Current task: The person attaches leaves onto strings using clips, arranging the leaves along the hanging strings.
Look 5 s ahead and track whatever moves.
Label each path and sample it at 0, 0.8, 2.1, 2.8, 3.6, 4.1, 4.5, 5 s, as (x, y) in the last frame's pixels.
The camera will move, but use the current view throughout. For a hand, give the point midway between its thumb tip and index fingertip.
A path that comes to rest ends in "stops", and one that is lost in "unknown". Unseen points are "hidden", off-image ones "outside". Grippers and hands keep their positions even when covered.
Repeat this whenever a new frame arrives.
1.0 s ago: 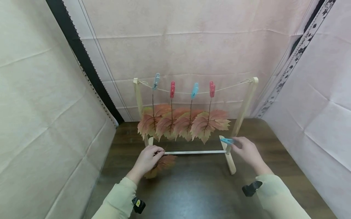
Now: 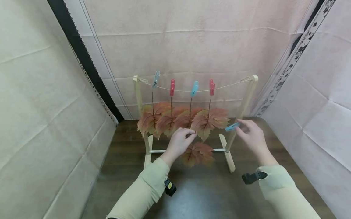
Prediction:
orange-red maple leaf: (197, 154) (204, 138) (222, 124) (229, 122) (232, 121) (231, 119) (231, 118) (229, 121)
blue plastic clothespin: (232, 127) (238, 112) (239, 88) (237, 76) (236, 77) (233, 79) (232, 82) (231, 84)
left hand: (195, 134) (203, 116) (223, 101) (228, 96) (229, 95) (228, 94) (228, 94) (227, 99)
right hand: (236, 123) (243, 104) (241, 78) (239, 67) (235, 67) (231, 70) (231, 73) (232, 73)

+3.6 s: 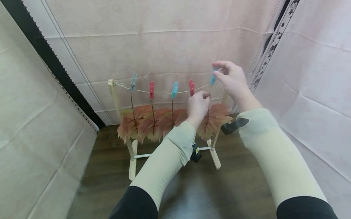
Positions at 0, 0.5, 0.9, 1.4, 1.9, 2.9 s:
blue plastic clothespin: (214, 77) (211, 79) (211, 82) stops
left hand: (209, 94) (208, 94) (208, 94) (208, 99) (206, 105) (190, 114)
right hand: (213, 67) (209, 70) (209, 73) (210, 73) (216, 75) (221, 97)

